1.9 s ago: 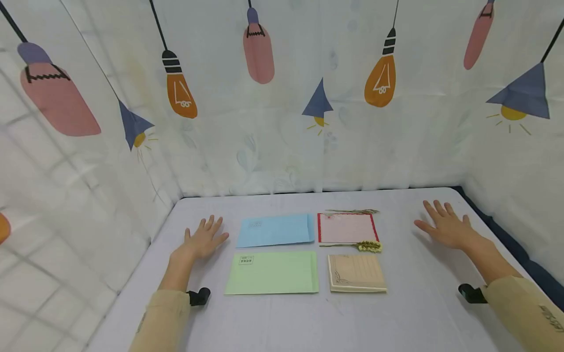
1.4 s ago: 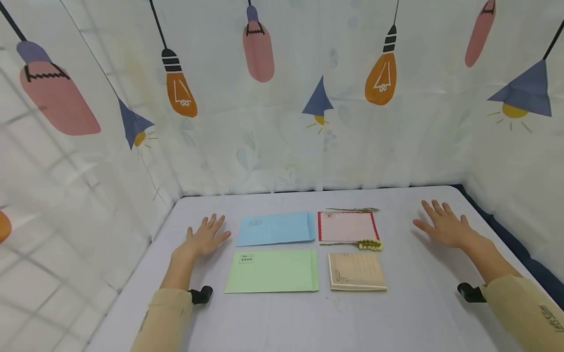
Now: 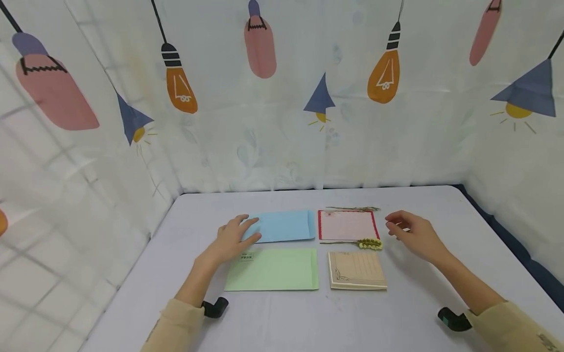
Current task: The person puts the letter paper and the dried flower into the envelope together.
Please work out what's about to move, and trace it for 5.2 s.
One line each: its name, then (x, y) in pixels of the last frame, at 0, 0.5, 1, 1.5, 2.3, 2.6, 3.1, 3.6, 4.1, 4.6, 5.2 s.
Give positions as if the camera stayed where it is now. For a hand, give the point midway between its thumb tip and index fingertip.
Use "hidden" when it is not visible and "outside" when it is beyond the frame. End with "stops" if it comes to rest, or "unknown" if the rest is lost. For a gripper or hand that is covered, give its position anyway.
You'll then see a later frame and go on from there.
left hand: (249, 230) (268, 245) (287, 263) (288, 274) (288, 274) (288, 273) (283, 273) stops
right hand: (381, 225) (359, 239) (336, 249) (318, 259) (304, 266) (302, 268) (301, 267) (301, 267) (322, 256) (347, 259) (362, 263)

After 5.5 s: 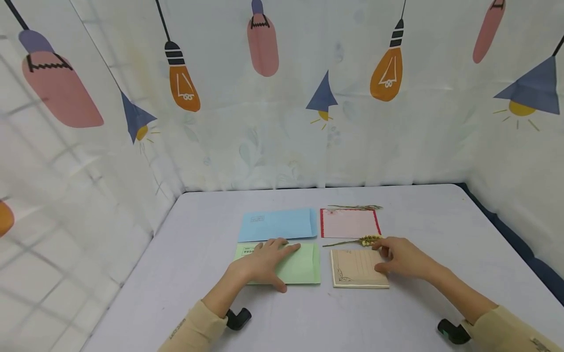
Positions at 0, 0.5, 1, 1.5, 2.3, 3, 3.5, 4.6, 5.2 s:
beige lined letter paper: (360, 269) (359, 268) (356, 264) (346, 258) (338, 264) (324, 265) (320, 264) stops
right hand: (368, 264) (370, 263) (369, 250) (360, 248) (348, 253) (333, 255) (327, 250) (320, 254) (313, 258)

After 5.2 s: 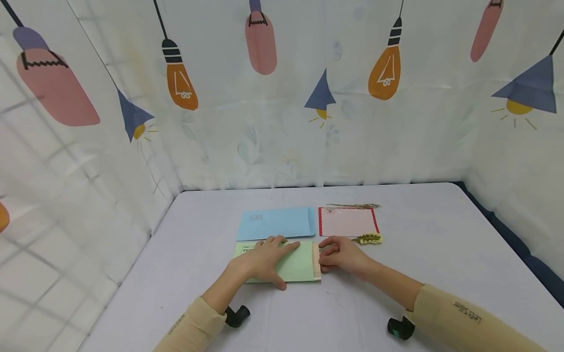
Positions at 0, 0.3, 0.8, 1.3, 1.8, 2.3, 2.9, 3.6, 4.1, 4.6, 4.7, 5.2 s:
yellow dried flower sprig: (364, 239) (364, 239) (364, 239) (364, 239) (364, 239) (362, 241) (360, 239) (360, 243) (361, 243) (357, 247) (357, 248) (356, 253)
right hand: (311, 256) (307, 258) (306, 258) (318, 259) (347, 251) (365, 240) (367, 243) (368, 246) (368, 247) (365, 250) (365, 251) (364, 255)

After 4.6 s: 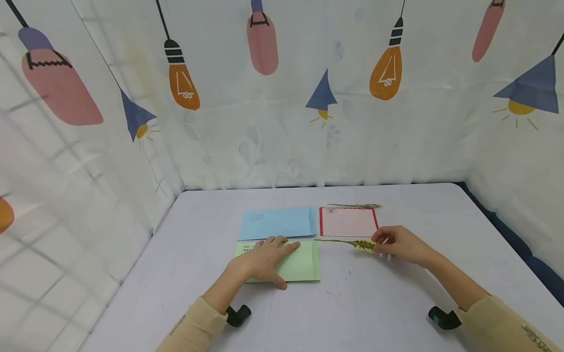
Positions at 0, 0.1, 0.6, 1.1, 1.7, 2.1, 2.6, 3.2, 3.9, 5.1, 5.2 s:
yellow dried flower sprig: (358, 244) (357, 245) (356, 250) (354, 252) (342, 252) (334, 253) (327, 255) (322, 257) (320, 259) (315, 260) (315, 260)
right hand: (366, 250) (366, 251) (365, 255) (362, 255) (349, 255) (341, 256) (333, 256) (324, 259) (315, 261) (305, 261) (305, 260)

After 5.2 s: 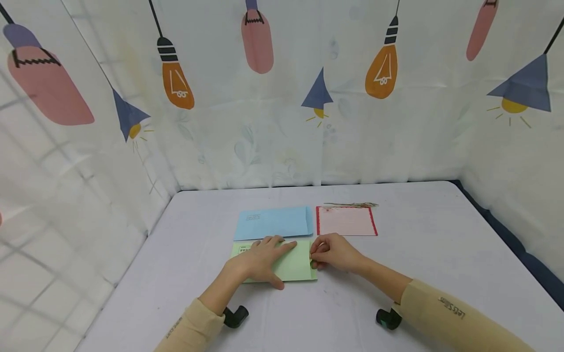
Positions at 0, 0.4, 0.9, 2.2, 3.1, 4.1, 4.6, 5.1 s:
left hand: (282, 267) (282, 267) (282, 267) (282, 228) (286, 225) (279, 224) stops
right hand: (302, 259) (302, 257) (308, 258) (307, 219) (299, 220) (297, 217) (303, 217) (324, 217)

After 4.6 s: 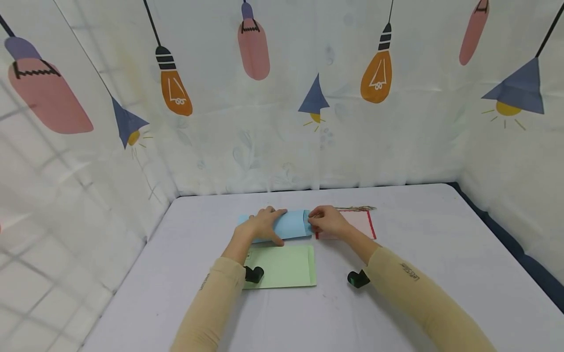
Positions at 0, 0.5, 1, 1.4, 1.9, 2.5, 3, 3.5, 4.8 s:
pink letter paper with red border: (347, 224) (347, 224) (347, 224) (347, 224) (345, 225) (344, 228) (344, 227) (346, 225) (333, 222)
right hand: (301, 221) (323, 221) (344, 219) (358, 217) (359, 217) (359, 221) (359, 218) (362, 213) (349, 213)

